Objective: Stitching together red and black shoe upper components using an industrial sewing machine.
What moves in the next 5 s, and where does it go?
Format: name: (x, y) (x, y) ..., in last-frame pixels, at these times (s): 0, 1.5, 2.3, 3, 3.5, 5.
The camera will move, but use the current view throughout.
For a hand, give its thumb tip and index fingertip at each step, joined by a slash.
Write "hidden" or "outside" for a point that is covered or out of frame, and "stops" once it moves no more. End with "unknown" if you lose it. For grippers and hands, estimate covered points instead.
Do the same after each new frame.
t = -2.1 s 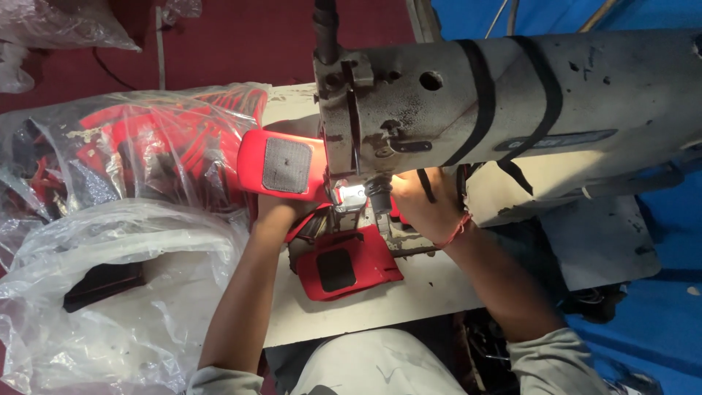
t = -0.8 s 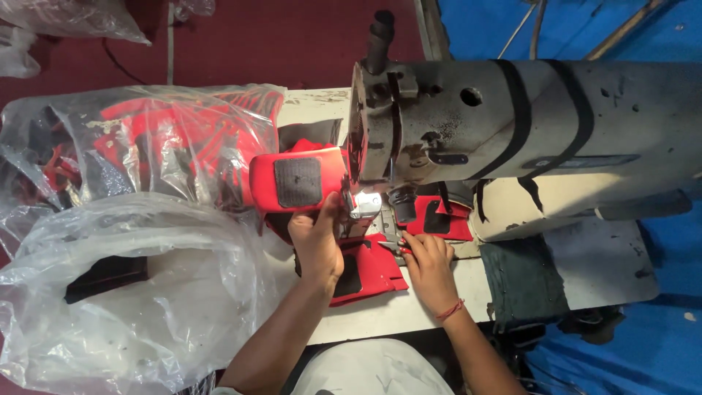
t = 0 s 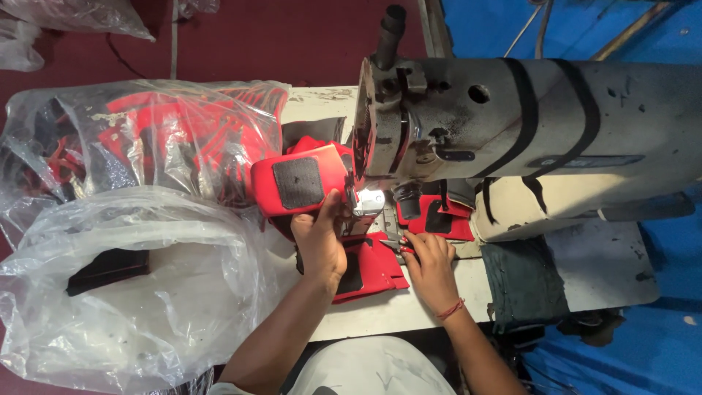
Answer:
red shoe upper piece with black patch: (299, 182) (334, 250) (394, 234) (397, 227) (391, 205) (353, 192)
left hand: (335, 196)/(336, 197) (316, 242)/(304, 213) (355, 237)/(351, 220) (357, 238)/(355, 224) (347, 214)/(347, 201) (335, 197)/(339, 205)
right hand: (404, 255)/(407, 233) (356, 272)/(360, 231) (422, 243)/(436, 207) (427, 240)/(444, 205) (422, 209)/(433, 175) unknown

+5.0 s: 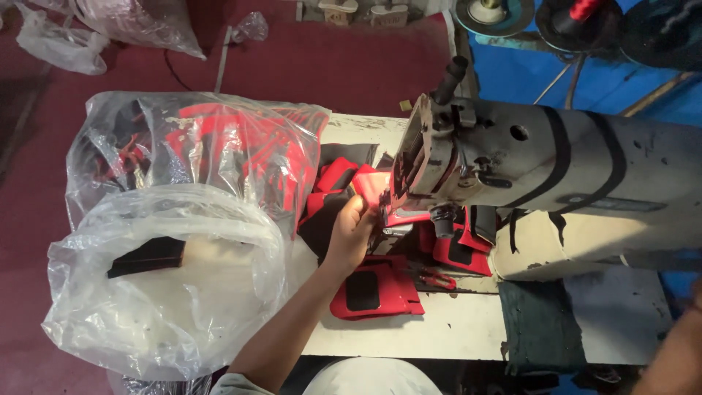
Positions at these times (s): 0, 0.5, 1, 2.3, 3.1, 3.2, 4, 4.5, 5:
red shoe upper piece with black patch: (393, 205) (391, 218) (400, 253) (405, 260) stops
small metal bobbin: hidden hidden hidden hidden (403, 203) (403, 203) (403, 203) (426, 254) (450, 305)
left hand: (376, 207)/(377, 216) (370, 239)/(362, 252) (368, 274)/(350, 278) (359, 296)/(357, 296) (374, 270)/(371, 267) (380, 253)/(378, 248) (411, 217)/(408, 210) (409, 210)/(404, 205) (463, 313)/(464, 300)

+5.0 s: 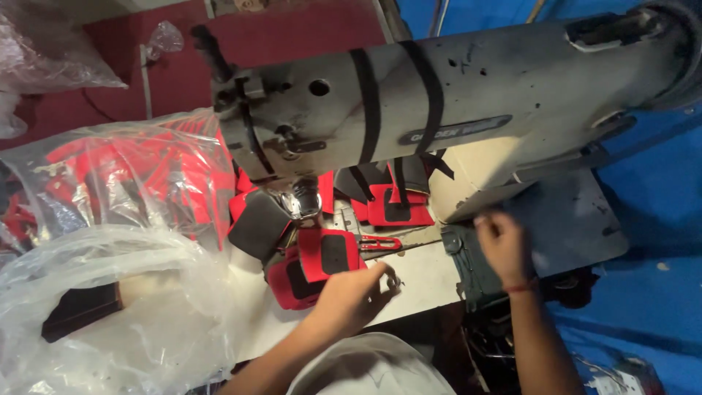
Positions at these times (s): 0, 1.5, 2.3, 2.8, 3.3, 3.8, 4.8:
left hand: (390, 291)/(388, 278) (416, 275)/(414, 279) (419, 283)/(419, 271) (403, 323)/(406, 302) (401, 325)/(405, 305) (388, 358)/(399, 353) (390, 355)/(400, 344)
right hand: (489, 220)/(488, 217) (495, 238)/(490, 231) (569, 173)/(574, 162) (541, 165)/(545, 156) (525, 172)/(536, 160) (586, 178)/(576, 180) (558, 168)/(564, 147)

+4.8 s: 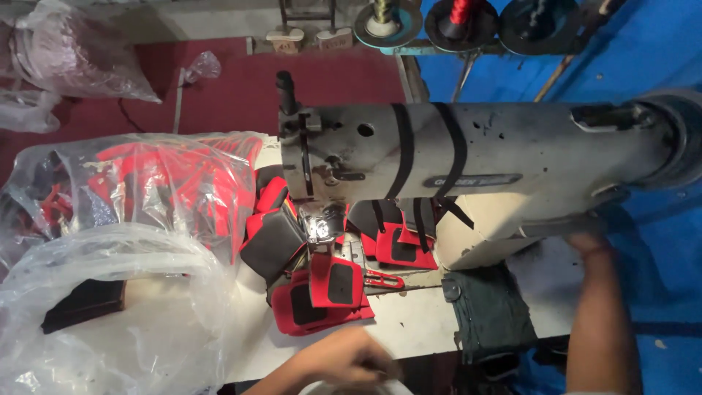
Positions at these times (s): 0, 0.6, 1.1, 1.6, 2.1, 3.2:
left hand: (386, 370)/(397, 361) outside/(374, 387) (352, 370)/(360, 358) (271, 332)/(273, 326) (297, 290)/(305, 295) (297, 279)/(307, 288)
right hand: (557, 214)/(562, 195) (556, 214)/(564, 198) (571, 205)/(578, 197) (558, 231)/(562, 211) (486, 267)/(503, 261) (331, 232)/(339, 230)

